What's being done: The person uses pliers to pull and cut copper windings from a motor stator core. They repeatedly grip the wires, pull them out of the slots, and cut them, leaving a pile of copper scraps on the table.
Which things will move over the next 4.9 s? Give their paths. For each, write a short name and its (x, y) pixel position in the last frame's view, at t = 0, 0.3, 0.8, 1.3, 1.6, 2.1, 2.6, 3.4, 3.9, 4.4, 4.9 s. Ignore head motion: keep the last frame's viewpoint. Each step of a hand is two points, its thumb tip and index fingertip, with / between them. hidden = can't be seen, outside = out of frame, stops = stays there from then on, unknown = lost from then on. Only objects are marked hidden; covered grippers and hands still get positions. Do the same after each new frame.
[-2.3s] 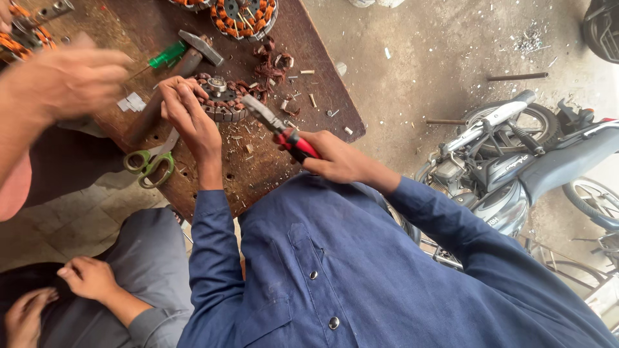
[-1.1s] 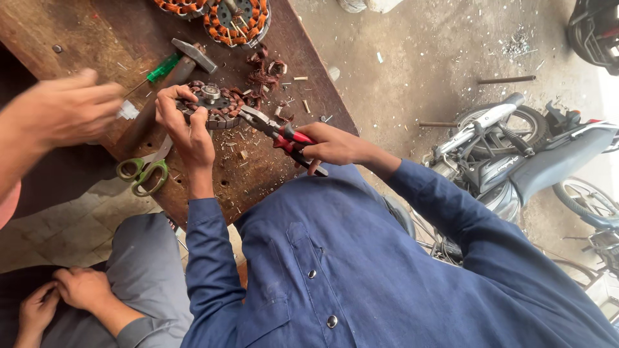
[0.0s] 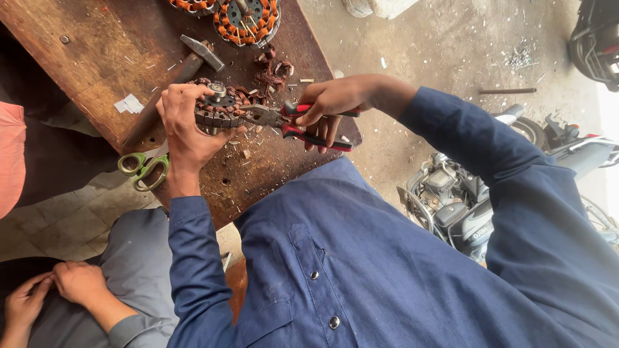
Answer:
red and black handled pliers: (288, 122) (288, 120) (290, 119) (291, 121) (288, 123) (275, 125) (270, 132) (265, 136) (265, 132) (266, 129) (266, 137)
stator core with dark copper windings: (221, 105) (219, 103) (219, 102) (222, 104) (220, 102) (212, 105) (208, 109) stops
left hand: (251, 124)/(210, 90) (247, 124)/(213, 91) (246, 123)/(212, 89) (248, 125)/(221, 96) (249, 124)/(216, 100) (235, 121)/(207, 104) (236, 124)/(206, 105) (237, 132)/(203, 110) (237, 131)/(204, 112) (239, 124)/(199, 106) (242, 129)/(218, 115)
right hand: (298, 121)/(304, 134) (303, 125)/(311, 133) (308, 134)/(313, 135) (302, 135)/(303, 134) (298, 134)/(298, 134) (271, 134)/(272, 146) (277, 122)/(254, 138) (272, 154)/(261, 145) (274, 153)/(266, 145) (300, 129)/(260, 134) (286, 137)/(250, 141)

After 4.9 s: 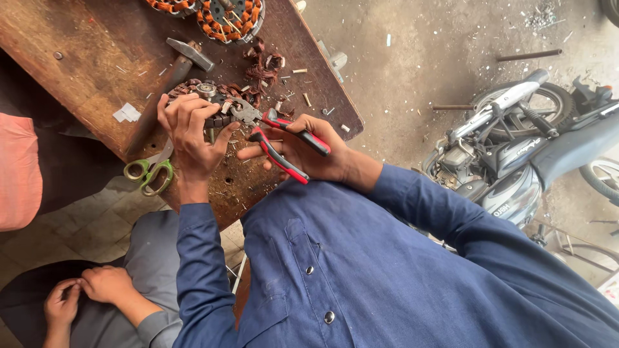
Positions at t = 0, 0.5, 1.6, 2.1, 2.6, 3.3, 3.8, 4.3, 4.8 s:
red and black handled pliers: (268, 128) (269, 127) (282, 137) (280, 144) (294, 139) (284, 138) (289, 139) (297, 134) (305, 140)
stator core with dark copper windings: (209, 103) (209, 102) (212, 105) (211, 107) (213, 110) (222, 107) (227, 115) (235, 114) (235, 117)
left hand: (243, 121)/(217, 107) (245, 118)/(218, 105) (234, 124)/(217, 113) (230, 128)/(218, 120) (227, 134)/(213, 111) (234, 117)/(219, 104) (248, 110)/(229, 109) (261, 106)/(243, 108) (271, 100)/(247, 106)
right hand: (289, 126)/(251, 133) (292, 129)/(265, 142) (314, 157)/(277, 151) (309, 163)/(277, 160) (316, 159)/(299, 154) (316, 155)/(291, 145) (309, 143)/(297, 144) (308, 119)/(299, 144) (313, 124)/(299, 149)

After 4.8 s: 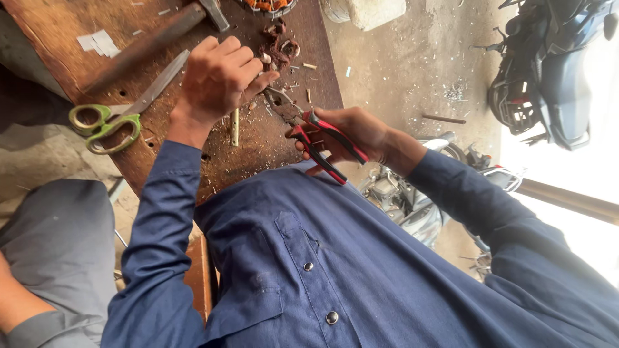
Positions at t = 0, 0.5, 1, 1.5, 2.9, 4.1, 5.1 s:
red and black handled pliers: (304, 126) (301, 122) (296, 121) (306, 132) (288, 127) (291, 117) (306, 108)
stator core with dark copper windings: (237, 79) (237, 76) (241, 81) (224, 96) (228, 83) (240, 82) (244, 73)
left hand: (286, 71)/(252, 71) (287, 77)/(255, 72) (285, 75)/(254, 74) (230, 116)/(231, 89) (233, 61)/(205, 44) (228, 62)/(238, 58) (235, 57)/(230, 36)
right hand: (317, 111)/(294, 135) (305, 111)/(297, 128) (297, 138)/(304, 124) (318, 152)/(298, 138) (310, 131)/(261, 125) (299, 136)/(295, 127) (311, 125)/(296, 115)

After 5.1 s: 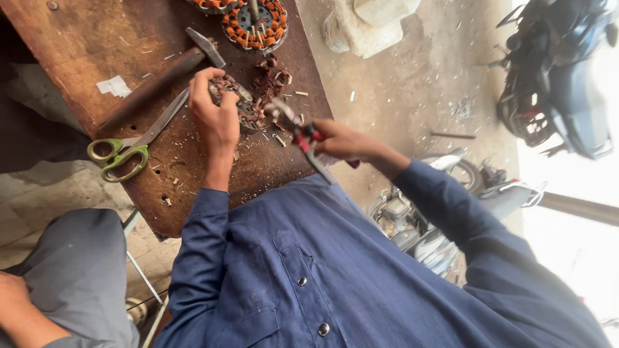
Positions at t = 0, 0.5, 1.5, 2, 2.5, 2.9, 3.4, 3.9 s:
red and black handled pliers: (303, 133) (281, 149) (287, 146) (286, 138) (285, 135) (285, 137) (288, 130) (285, 132)
stator core with dark copper windings: (237, 102) (222, 103) (227, 100) (225, 98) (223, 94) (227, 96) stops
left hand: (228, 87)/(221, 68) (203, 77)/(206, 62) (211, 56)/(211, 55) (208, 53)/(208, 51) (202, 50)/(204, 49) (209, 63)/(209, 62) (200, 50)/(204, 49) (218, 55)/(215, 60)
right hand: (309, 150)/(293, 140) (295, 171)/(276, 158) (292, 157)/(286, 157) (289, 151)/(286, 155) (285, 149)/(291, 156) (282, 147)/(290, 156) (312, 139)/(282, 140) (294, 162)/(277, 139)

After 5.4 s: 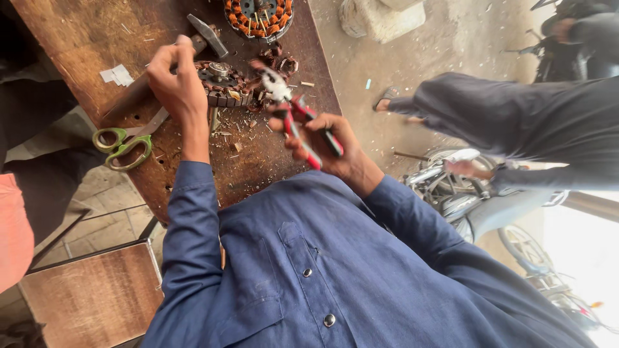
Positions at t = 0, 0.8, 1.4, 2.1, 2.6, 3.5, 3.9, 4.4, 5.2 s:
red and black handled pliers: (294, 112) (287, 126) (287, 116) (293, 102) (283, 117) (286, 116) (285, 112) (283, 108) (278, 104)
stator core with dark copper windings: (221, 84) (218, 80) (224, 67) (221, 70) (216, 73) (221, 75) (214, 73) (211, 72) (209, 74)
left hand: (181, 22)/(196, 42) (255, 104)/(245, 90) (241, 79)/(231, 80) (232, 43)/(221, 41) (228, 46)/(218, 49) (237, 55)/(226, 48) (233, 52)/(218, 48) (223, 49)/(212, 47) (223, 51)/(213, 53)
right hand: (312, 126)/(278, 109) (293, 154)/(283, 132) (309, 142)/(282, 115) (320, 111)/(283, 117) (302, 133)/(276, 125) (293, 141)/(284, 128) (303, 130)/(276, 95) (299, 116)/(271, 113) (298, 126)/(277, 97)

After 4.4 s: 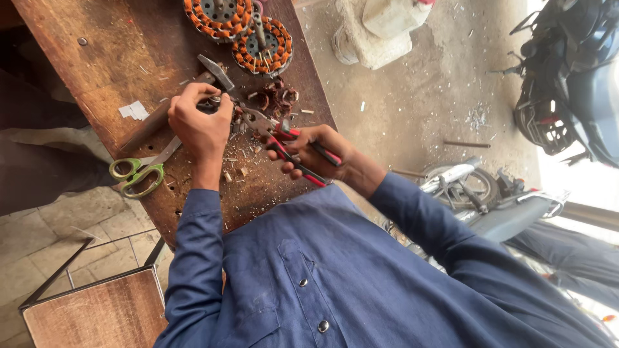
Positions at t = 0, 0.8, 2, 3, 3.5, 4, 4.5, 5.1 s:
red and black handled pliers: (280, 138) (275, 134) (280, 144) (276, 138) (287, 144) (287, 143) (281, 146) (287, 159)
stator core with dark copper windings: (215, 109) (214, 111) (220, 113) (215, 112) (216, 113) (219, 117) stops
left hand: (226, 90)/(216, 88) (225, 91)/(217, 93) (250, 115)/(239, 114) (224, 111)/(227, 114) (228, 106)/(226, 104) (257, 138)/(249, 130) (220, 107)/(224, 103) (217, 107)/(218, 109)
right hand: (295, 144)/(270, 142) (294, 153)/(274, 128) (302, 142)/(265, 148) (288, 158)/(272, 135) (306, 164)/(277, 141) (295, 160)/(278, 141) (287, 160)/(267, 149) (294, 173)/(275, 168)

